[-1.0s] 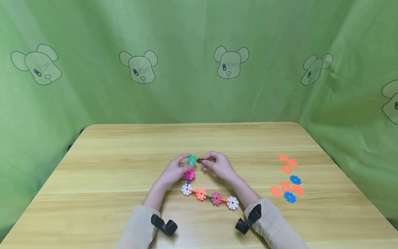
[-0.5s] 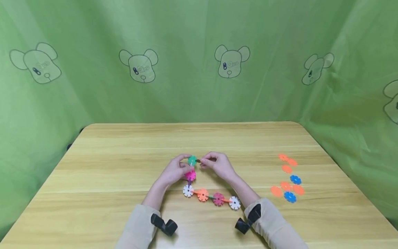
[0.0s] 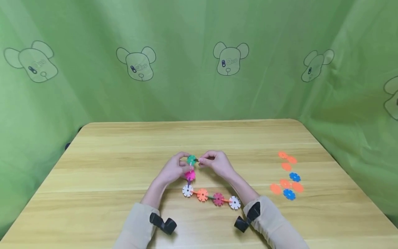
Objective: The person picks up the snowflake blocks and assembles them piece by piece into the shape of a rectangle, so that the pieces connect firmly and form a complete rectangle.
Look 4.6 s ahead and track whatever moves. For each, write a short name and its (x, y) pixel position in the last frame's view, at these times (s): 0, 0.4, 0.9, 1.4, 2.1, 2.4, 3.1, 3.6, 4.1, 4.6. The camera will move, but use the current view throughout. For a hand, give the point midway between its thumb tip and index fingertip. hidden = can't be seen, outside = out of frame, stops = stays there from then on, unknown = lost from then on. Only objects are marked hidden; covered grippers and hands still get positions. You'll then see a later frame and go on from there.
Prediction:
orange snowflake block: (286, 167) (286, 167) (286, 167) (286, 167) (286, 167) (286, 166) (267, 160) (231, 159) (207, 161) (204, 162)
right hand: (209, 160) (209, 160) (215, 159) (248, 154) (294, 160) (294, 166) (277, 157) (241, 158) (217, 160) (213, 161)

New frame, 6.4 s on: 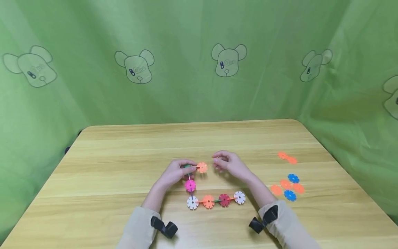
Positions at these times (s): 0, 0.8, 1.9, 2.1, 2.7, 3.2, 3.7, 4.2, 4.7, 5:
orange snowflake block: (292, 160) hidden (286, 156) (271, 155) (225, 163) (214, 164) (211, 166) stops
right hand: (223, 158) (294, 154) (292, 155) (277, 153) (233, 161) (222, 164) (219, 166) stops

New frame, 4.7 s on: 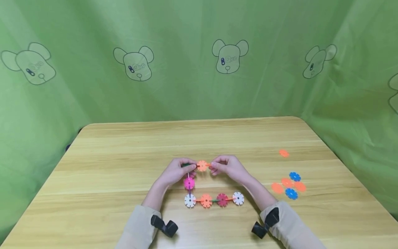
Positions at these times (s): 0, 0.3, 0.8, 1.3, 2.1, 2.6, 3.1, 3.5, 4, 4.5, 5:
orange snowflake block: (284, 153) (284, 153) (284, 153) (284, 153) (284, 153) (284, 153) (284, 153) (284, 153) (284, 154) (280, 155) (254, 155)
right hand: (220, 165) (220, 166) (219, 167) (218, 166) (220, 164) (255, 157) (293, 149) (295, 149) (291, 153) (287, 152) (262, 153)

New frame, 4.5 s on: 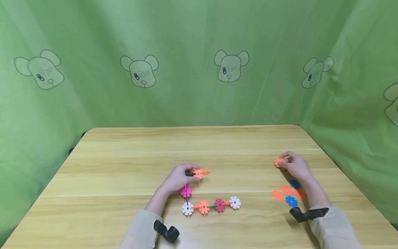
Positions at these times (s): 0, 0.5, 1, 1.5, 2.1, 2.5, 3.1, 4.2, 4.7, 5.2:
multicolored snowflake block assembly: (187, 208) (187, 209) (188, 208) (188, 209) (189, 210) (188, 209) (188, 210) (189, 219) stops
orange snowflake block: (206, 172) (207, 173) (207, 173) (207, 173) (207, 174) (207, 174) (206, 173) (197, 177) stops
orange snowflake block: (280, 163) (254, 161) (229, 168) (217, 172) (215, 173) (215, 173) (214, 173) (205, 176) stops
right hand: (287, 159) (262, 160) (237, 167) (225, 170) (222, 171) (222, 171) (220, 172) (223, 171) (250, 170) (281, 175)

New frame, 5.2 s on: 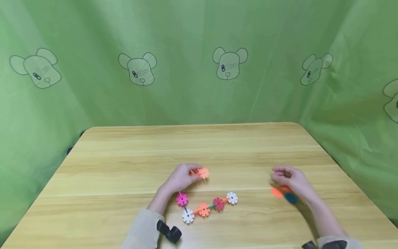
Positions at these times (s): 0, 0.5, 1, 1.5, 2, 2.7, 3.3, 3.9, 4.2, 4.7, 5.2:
orange snowflake block: (277, 192) (277, 192) (277, 191) (258, 176) (229, 170) (213, 169) (211, 170) stops
right hand: (280, 172) (283, 188) (283, 190) (265, 174) (237, 168) (224, 169) (221, 171) (220, 170) (223, 169) (255, 165) (296, 167)

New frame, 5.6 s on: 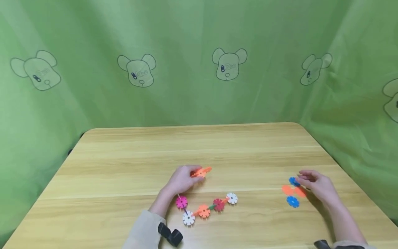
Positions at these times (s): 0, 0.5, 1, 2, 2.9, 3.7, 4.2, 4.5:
blue snowflake block: (294, 181) (295, 181) (292, 178) (242, 169) (218, 168) (217, 169) stops
right hand: (305, 174) (301, 181) (298, 177) (250, 167) (227, 167) stops

